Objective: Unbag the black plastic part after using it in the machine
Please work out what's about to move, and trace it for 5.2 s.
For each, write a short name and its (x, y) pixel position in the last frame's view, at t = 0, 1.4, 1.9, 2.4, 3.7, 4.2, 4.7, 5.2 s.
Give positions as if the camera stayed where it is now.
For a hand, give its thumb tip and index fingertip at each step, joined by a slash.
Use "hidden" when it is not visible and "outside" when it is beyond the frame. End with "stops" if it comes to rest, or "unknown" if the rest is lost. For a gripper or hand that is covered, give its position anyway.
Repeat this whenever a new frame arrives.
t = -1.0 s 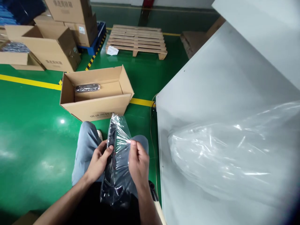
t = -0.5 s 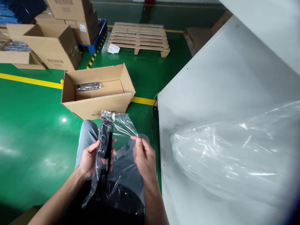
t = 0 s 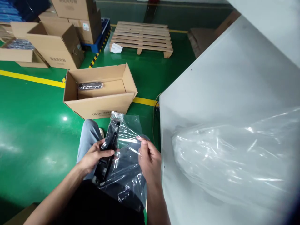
black plastic part: (107, 152) (102, 142) (91, 160) (96, 159) (96, 165) (96, 133) (96, 127) (92, 129)
small clear plastic bag: (123, 157) (110, 137) (107, 154) (114, 159) (109, 157) (95, 137) (94, 132) (99, 138)
left hand: (117, 151)/(113, 145) (98, 146)/(104, 133) (98, 168)/(106, 152) (99, 171)/(109, 154) (94, 173)/(104, 163) (100, 128)/(97, 128) (96, 123)/(94, 122) (87, 124)/(89, 122)
right hand: (143, 139)/(134, 137) (129, 135)/(122, 134) (134, 133)/(131, 128) (129, 134)/(126, 137) (131, 133)/(129, 137) (117, 143)/(116, 137) (108, 154)/(111, 152) (111, 146)/(114, 136)

